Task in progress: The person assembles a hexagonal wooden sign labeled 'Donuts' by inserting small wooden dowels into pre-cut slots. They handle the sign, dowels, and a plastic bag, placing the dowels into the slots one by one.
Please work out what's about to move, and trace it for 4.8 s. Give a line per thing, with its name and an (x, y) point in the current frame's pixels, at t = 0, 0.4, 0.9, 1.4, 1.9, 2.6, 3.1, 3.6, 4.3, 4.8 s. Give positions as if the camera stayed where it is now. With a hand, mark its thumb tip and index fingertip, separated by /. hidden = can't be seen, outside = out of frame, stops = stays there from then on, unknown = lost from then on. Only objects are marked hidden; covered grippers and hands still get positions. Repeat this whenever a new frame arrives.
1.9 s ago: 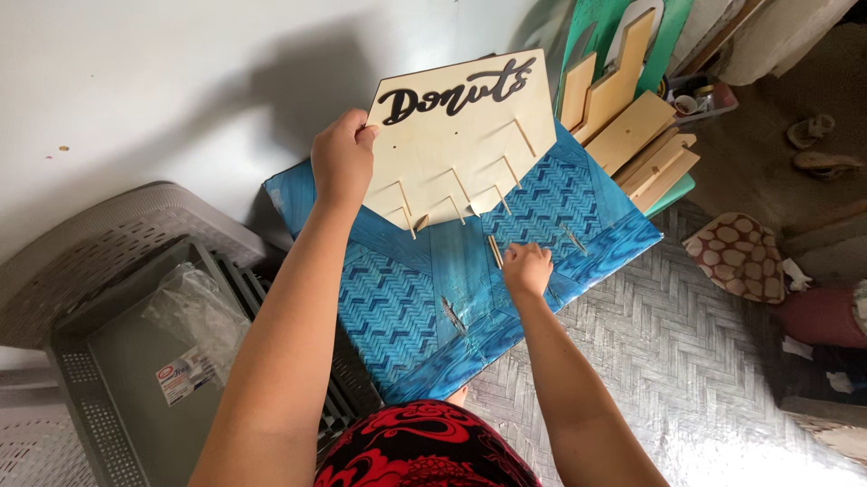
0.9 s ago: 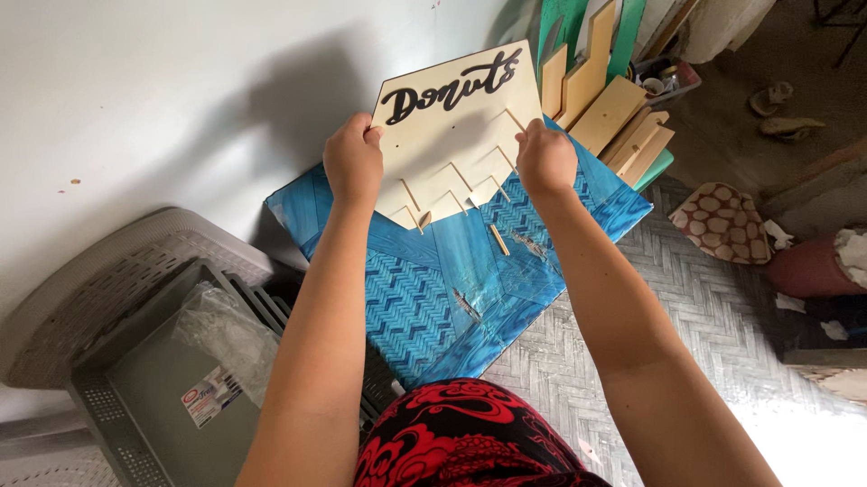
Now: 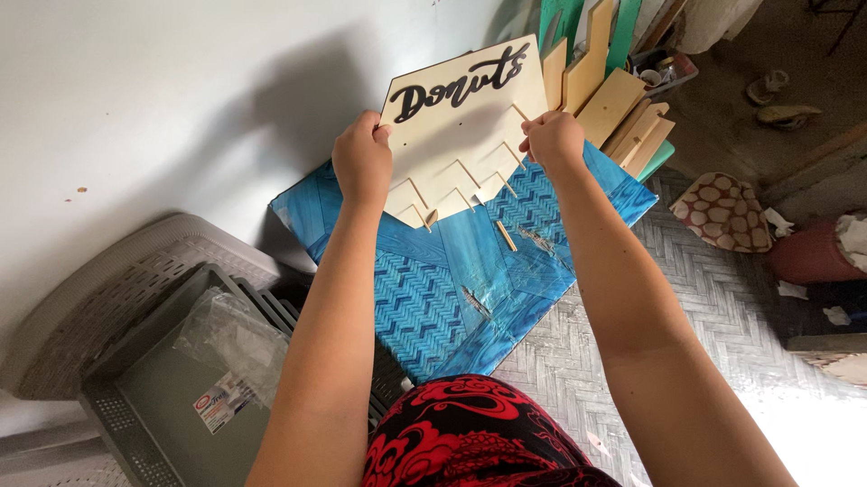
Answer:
small wooden dowel: (522, 115) (522, 114) (521, 113) (524, 115) (523, 115) (520, 113) (562, 150) (515, 225) (512, 228) (509, 231)
right hand: (527, 124)/(525, 134) (524, 125)/(535, 132) (523, 126)/(530, 138) (528, 132)/(534, 140) (524, 132)/(534, 144) (525, 132)/(539, 144) (571, 164)/(568, 167) (523, 236)/(523, 233) (452, 198)/(455, 199) (413, 195)/(422, 206)

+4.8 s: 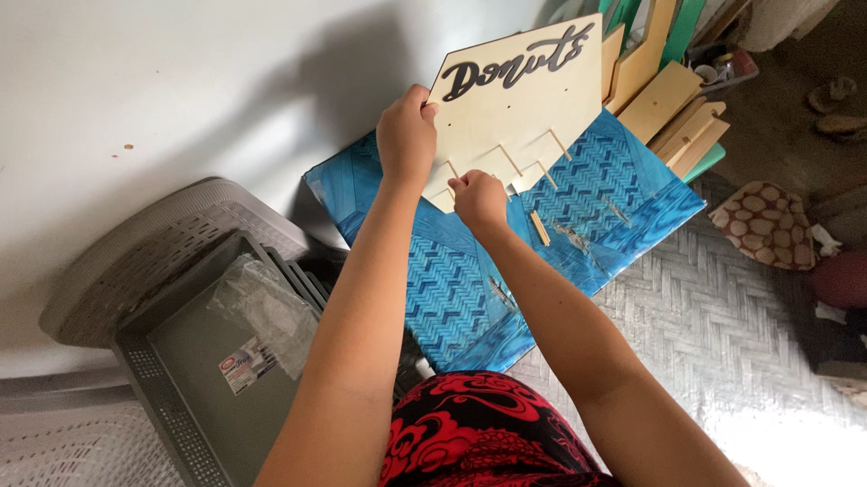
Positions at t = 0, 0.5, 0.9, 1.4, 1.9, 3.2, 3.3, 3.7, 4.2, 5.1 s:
hexagonal wooden Donuts sign: (509, 108) (511, 110) (512, 107) (505, 100) (506, 99) (500, 98) (501, 98) (501, 101) (500, 96) (497, 93)
small wooden dowel: (454, 170) (455, 170) (452, 167) (469, 187) (561, 227) hidden hidden hidden (550, 231) (550, 231)
small wooden dowel: (511, 160) (511, 160) (511, 160) (511, 160) (511, 160) (500, 142) (500, 143) (499, 146) (523, 149) (551, 221)
left hand: (433, 104)/(425, 102) (434, 116)/(427, 111) (431, 144)/(422, 134) (431, 143)/(420, 123) (435, 142)/(425, 126) (430, 146)/(420, 135) (429, 146)/(420, 136) (428, 146)/(420, 138) (430, 145)/(420, 137) (427, 142)/(416, 129)
right hand: (452, 180)/(459, 192) (455, 177)/(459, 191) (456, 177)/(460, 187) (473, 197)/(472, 205) (566, 235)/(560, 229) (503, 158)/(512, 159) (502, 157)/(509, 161) (503, 152)/(511, 163) (532, 156)/(533, 157) (557, 233)/(555, 227)

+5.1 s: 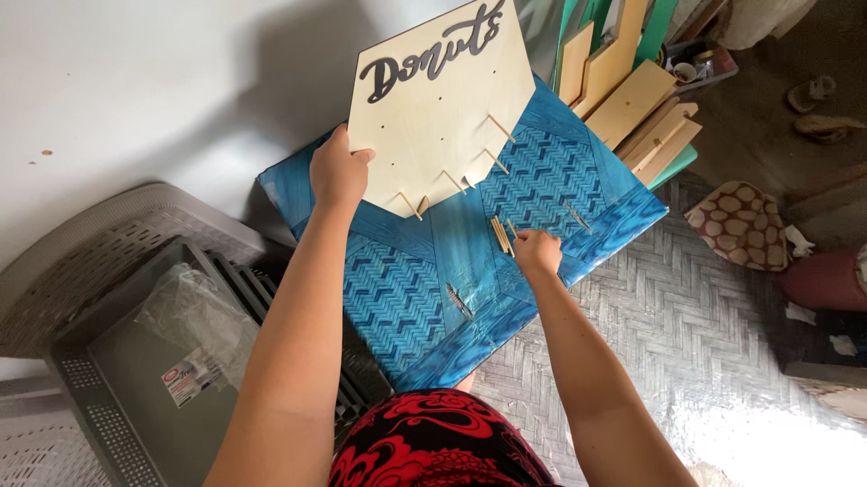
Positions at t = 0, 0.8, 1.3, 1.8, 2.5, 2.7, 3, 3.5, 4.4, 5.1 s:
small wooden dowel: (501, 129) (497, 128) (495, 127) (512, 132) (516, 227) (511, 236) stops
right hand: (519, 240)/(518, 235) (498, 144)/(515, 131) (501, 138)/(509, 147) (521, 145)/(525, 148) (524, 239)/(526, 238) (522, 236)/(526, 233) (480, 213)/(482, 216) (407, 218)/(419, 217) (411, 211)/(416, 215) (416, 210)/(411, 221)

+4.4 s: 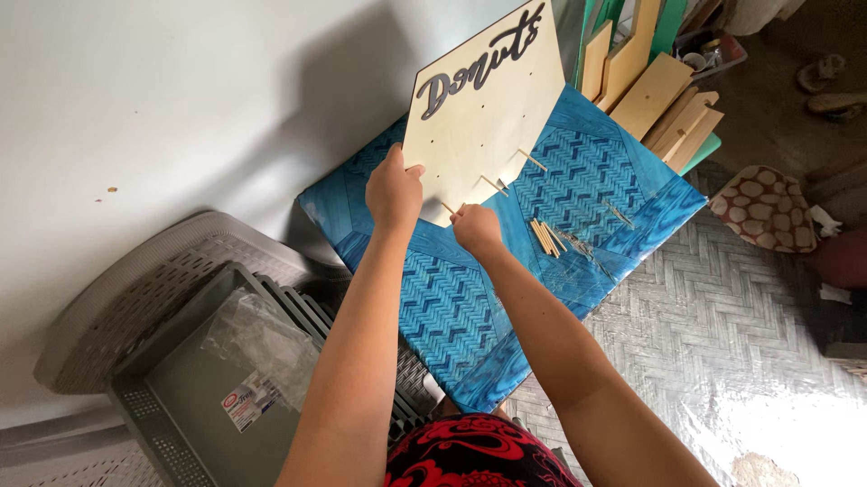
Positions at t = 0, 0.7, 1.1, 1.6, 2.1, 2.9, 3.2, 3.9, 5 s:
small wooden dowel: (447, 207) (450, 209) (448, 207) (458, 212) (550, 219) hidden hidden hidden hidden
small wooden dowel: (494, 185) (494, 185) (494, 185) (494, 185) (494, 185) (494, 185) (487, 181) (488, 182) (558, 226)
right hand: (452, 217)/(457, 221) (455, 216)/(451, 227) (460, 217)/(459, 220) (468, 218)/(466, 230) (555, 226)/(552, 226) (525, 190)/(528, 188) (487, 192)/(496, 186) (498, 193)/(499, 193) (564, 237)/(564, 235)

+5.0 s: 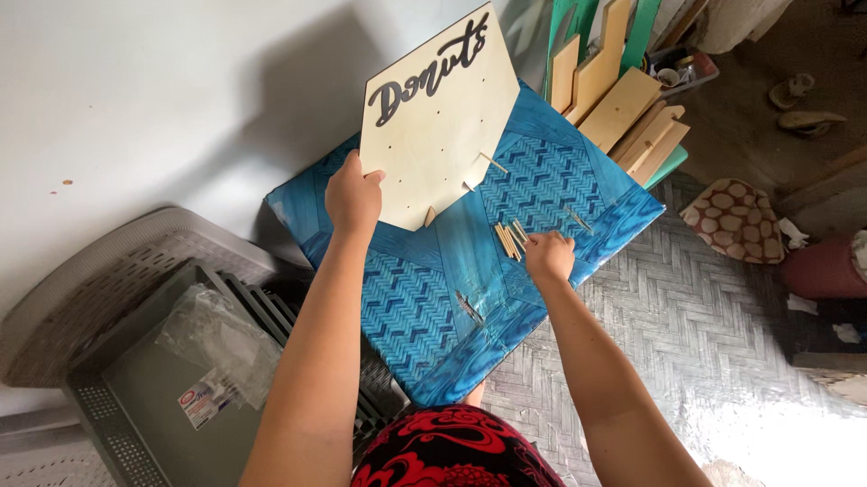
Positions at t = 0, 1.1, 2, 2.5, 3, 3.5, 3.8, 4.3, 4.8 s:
left hand: (381, 173)/(370, 159) (380, 173)/(367, 162) (377, 175)/(366, 168) (377, 176)/(365, 169) (376, 175)/(366, 166) (394, 148)/(336, 101) (441, 83)/(412, 10) (427, 61)/(434, 16) (426, 60)/(433, 19)
right hand: (528, 243)/(529, 240) (494, 172)/(504, 160) (490, 167)/(493, 171) (499, 173)/(497, 169) (494, 169)/(489, 179) (491, 165)/(493, 166) (492, 168)/(494, 168) (493, 166)/(495, 172) (495, 173)/(495, 175)

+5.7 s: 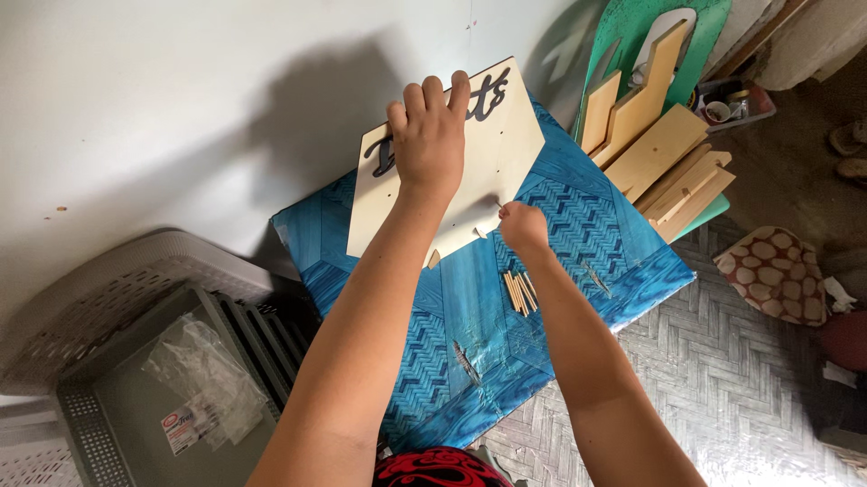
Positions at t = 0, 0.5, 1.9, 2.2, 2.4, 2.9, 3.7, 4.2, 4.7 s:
hexagonal wooden Donuts sign: (450, 162) (448, 159) (446, 180) (440, 188) (440, 189) (442, 182) (411, 221) (411, 224) (383, 247)
left hand: (442, 108)/(454, 76) (442, 107)/(452, 74) (447, 151)/(447, 100) (441, 160)/(439, 112) (442, 162)/(442, 115) (444, 158)/(442, 110) (340, 226)/(298, 211) (348, 240)/(267, 199) (485, 202)/(493, 178)
right hand: (504, 214)/(503, 215) (503, 211)/(499, 216) (500, 210)/(496, 214) (495, 210)/(499, 213) (497, 213)/(498, 215) (498, 215)/(494, 219) (500, 207)/(491, 212) (492, 210)/(485, 215) (471, 231)/(469, 237)

